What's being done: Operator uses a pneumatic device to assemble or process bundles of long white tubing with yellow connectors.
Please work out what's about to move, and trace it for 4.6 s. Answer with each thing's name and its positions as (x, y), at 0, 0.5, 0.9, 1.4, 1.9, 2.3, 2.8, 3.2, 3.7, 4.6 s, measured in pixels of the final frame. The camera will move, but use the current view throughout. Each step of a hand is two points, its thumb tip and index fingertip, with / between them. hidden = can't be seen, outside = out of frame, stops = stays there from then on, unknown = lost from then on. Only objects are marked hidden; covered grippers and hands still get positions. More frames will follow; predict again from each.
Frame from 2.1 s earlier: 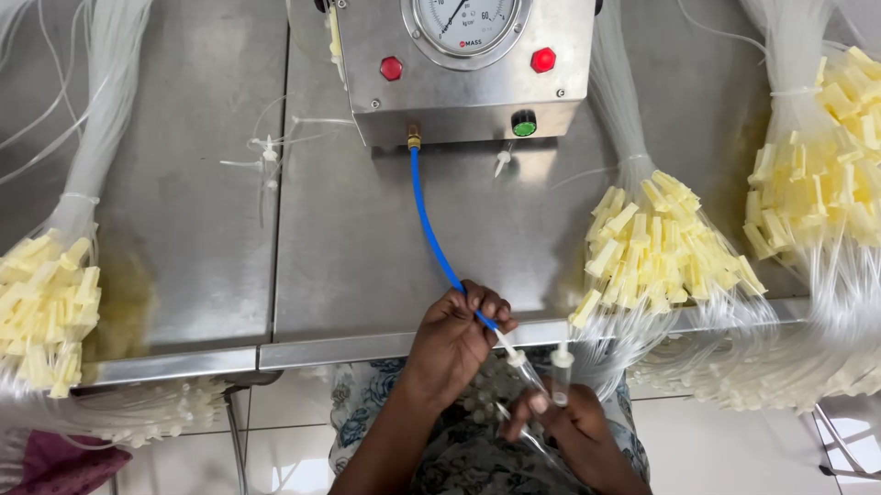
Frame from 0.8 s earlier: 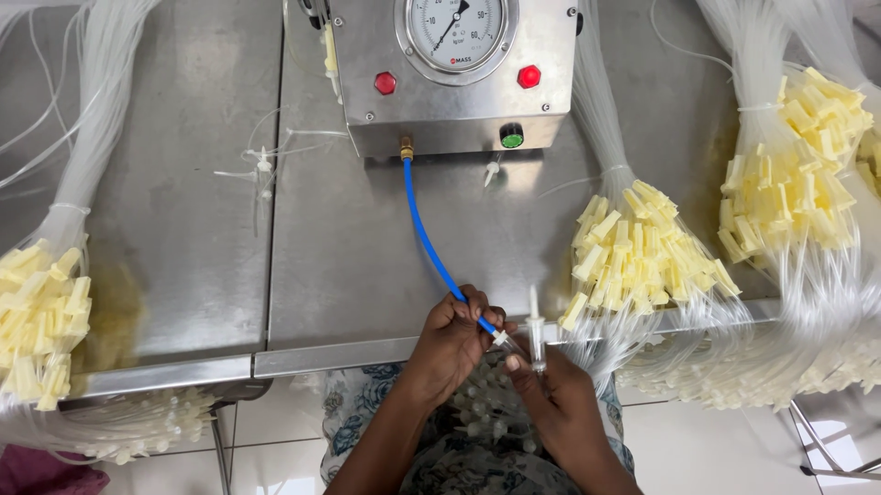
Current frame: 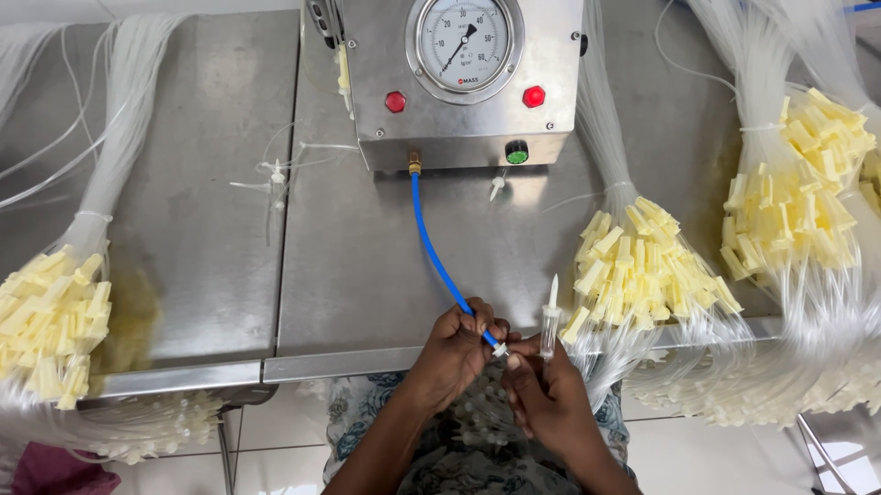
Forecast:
clear drip chamber with white spike: (549, 329) (627, 403) (597, 376) (585, 365) (584, 364) (575, 358) (565, 359) (560, 355) (577, 350) (557, 342)
left hand: (491, 324)/(479, 330) (488, 342)/(476, 332) (490, 340)/(481, 332) (491, 341)/(480, 330) (490, 333)/(477, 330) stops
right hand: (513, 363)/(509, 355) (569, 417)/(565, 399) (549, 403)/(551, 401) (541, 383)/(545, 391) (540, 386)/(547, 390) (540, 386)/(552, 395) (536, 395)/(551, 398) (538, 401)/(551, 398) (547, 400)/(553, 400) (558, 369)/(543, 340)

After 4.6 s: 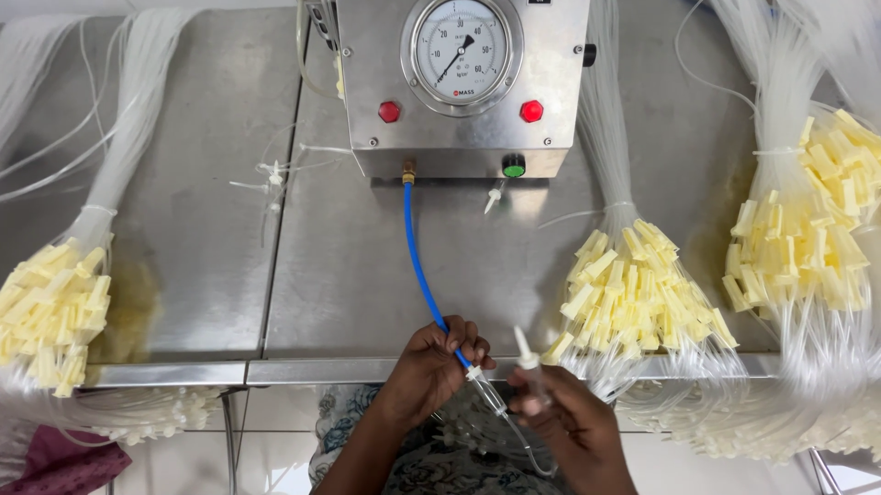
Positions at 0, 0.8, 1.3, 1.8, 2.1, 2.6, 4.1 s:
clear drip chamber with white spike: (534, 377) (481, 381) (510, 369) (502, 401) (497, 385) (476, 377) (483, 380)
left hand: (463, 362)/(446, 350) (467, 346)/(453, 345) (463, 334)/(451, 344) (467, 336)/(450, 338) (459, 326)/(453, 338) (455, 326)/(458, 344) (469, 343)/(450, 344)
right hand: (531, 407)/(520, 372) (483, 401)/(492, 376) (501, 392)/(491, 377) (506, 422)/(506, 444) (499, 407)/(493, 399) (473, 378)/(472, 376) (493, 411)/(505, 419)

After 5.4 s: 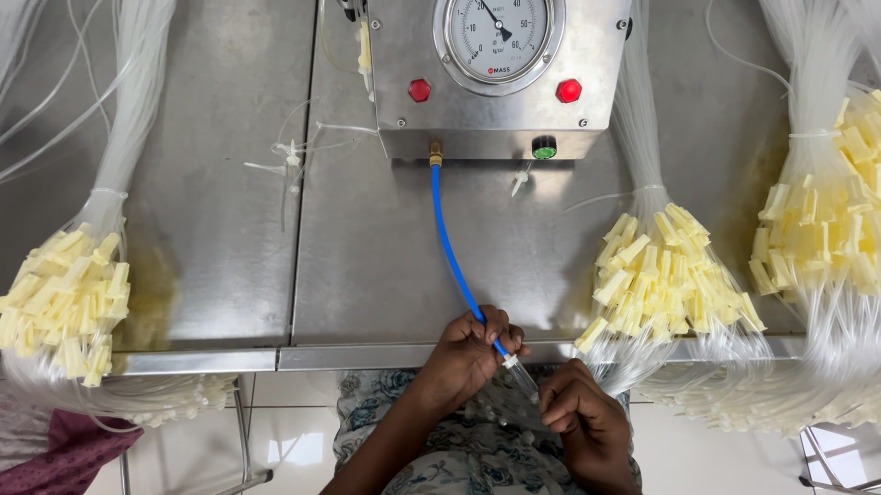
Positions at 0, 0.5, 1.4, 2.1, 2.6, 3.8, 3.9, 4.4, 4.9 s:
blue air hose: (453, 264) (453, 264) (462, 266) (488, 266) stops
bunch of tubes with white spikes: hidden hidden hidden (707, 378) (695, 378) (693, 374) (691, 378) (664, 369) outside
left hand: (504, 340)/(489, 340) (503, 341)/(489, 339) (485, 327)/(517, 342) (647, 473)/(636, 421) (691, 403)/(649, 351) (693, 401)/(665, 345) (699, 408)/(668, 344) (710, 398)/(684, 357) (731, 399)/(731, 412)
right hand: (543, 406)/(554, 419) (518, 391)/(528, 357) (593, 435)/(601, 398) (691, 366)/(745, 362) (661, 394)/(707, 390) (646, 462)/(637, 430) (692, 469)/(685, 440) (639, 391)/(628, 373) (753, 475)/(668, 430)

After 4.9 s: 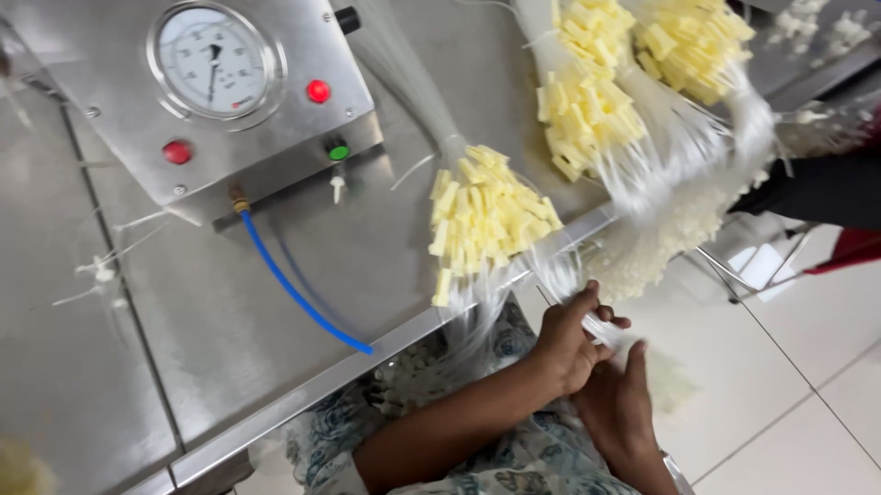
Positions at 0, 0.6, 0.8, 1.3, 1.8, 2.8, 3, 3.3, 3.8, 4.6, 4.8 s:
blue air hose: (292, 292) (292, 292) (292, 292) (296, 306) (295, 308) (289, 310) (292, 311) (293, 315) (292, 316) stops
bunch of tubes with white spikes: (650, 374) (768, 254) (695, 265) (503, 293) (484, 288) (513, 296) (511, 294) (508, 290) (500, 282) (522, 251) (481, 254)
clear drip chamber with white spike: hidden hidden hidden (447, 356) (431, 348) (434, 348) (430, 357) (429, 360) (431, 361) (433, 370) (431, 370)
left hand: (592, 288)/(599, 298) (574, 317)/(598, 339) (446, 351)/(459, 350) (360, 317)/(366, 317) (367, 323)/(366, 328) (367, 328)/(363, 337) (368, 330)/(363, 337) (366, 331)/(362, 338) (369, 331)/(364, 339) (366, 338)/(360, 346) (364, 338)/(361, 346)
right hand: (637, 339)/(570, 338) (719, 289)/(676, 285) (609, 326)/(590, 303) (463, 366)/(459, 346) (454, 358)/(449, 344) (512, 440)/(510, 425) unknown

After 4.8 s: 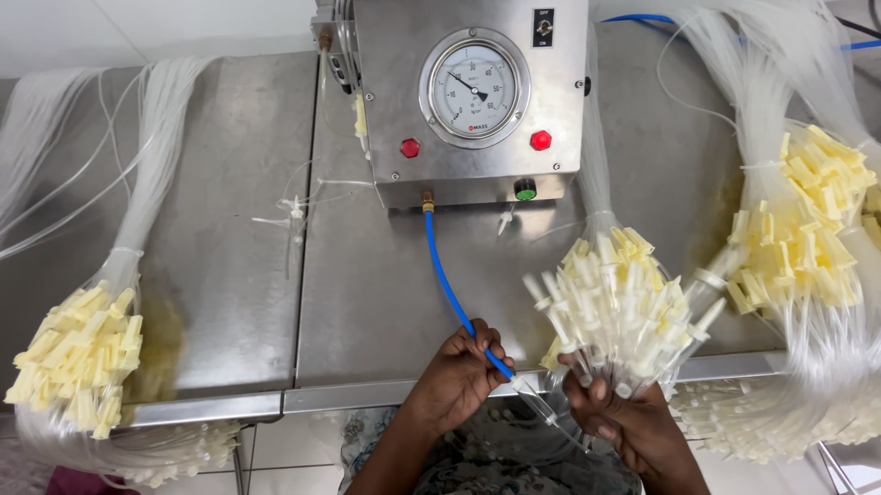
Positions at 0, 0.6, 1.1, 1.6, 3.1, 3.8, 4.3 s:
bunch of tubes with white spikes: (622, 319) (597, 357) (573, 341) (637, 361) (642, 356) hidden hidden
clear drip chamber with white spike: (535, 400) (535, 404) (522, 413) hidden hidden hidden hidden
clear drip chamber with white spike: hidden hidden hidden (565, 402) (542, 378) (545, 387) (545, 390)
right hand: (596, 385)/(571, 372) (553, 416)/(550, 382) (534, 398)/(521, 375) (564, 417)/(573, 422) (596, 423)/(585, 401) unknown

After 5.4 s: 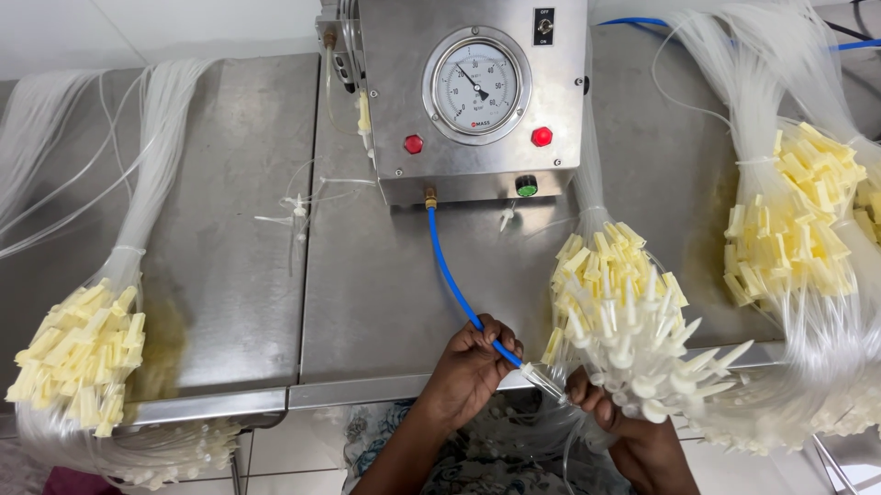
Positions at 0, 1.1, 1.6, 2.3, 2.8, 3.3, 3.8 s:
bunch of tubes with white spikes: (636, 351) (610, 339) (592, 339) (635, 373) (622, 370) (602, 349) (610, 333)
clear drip chamber with white spike: (544, 382) (541, 385) (535, 401) hidden hidden hidden hidden
clear drip chamber with white spike: hidden hidden (518, 352) (575, 393) (566, 394) (548, 384) (548, 367)
right hand: (595, 408)/(598, 401) (558, 379)/(559, 355) (543, 381)/(540, 373) (593, 416)/(590, 454) (580, 414)/(578, 436) (552, 406)/(550, 391) (562, 376)/(555, 366)

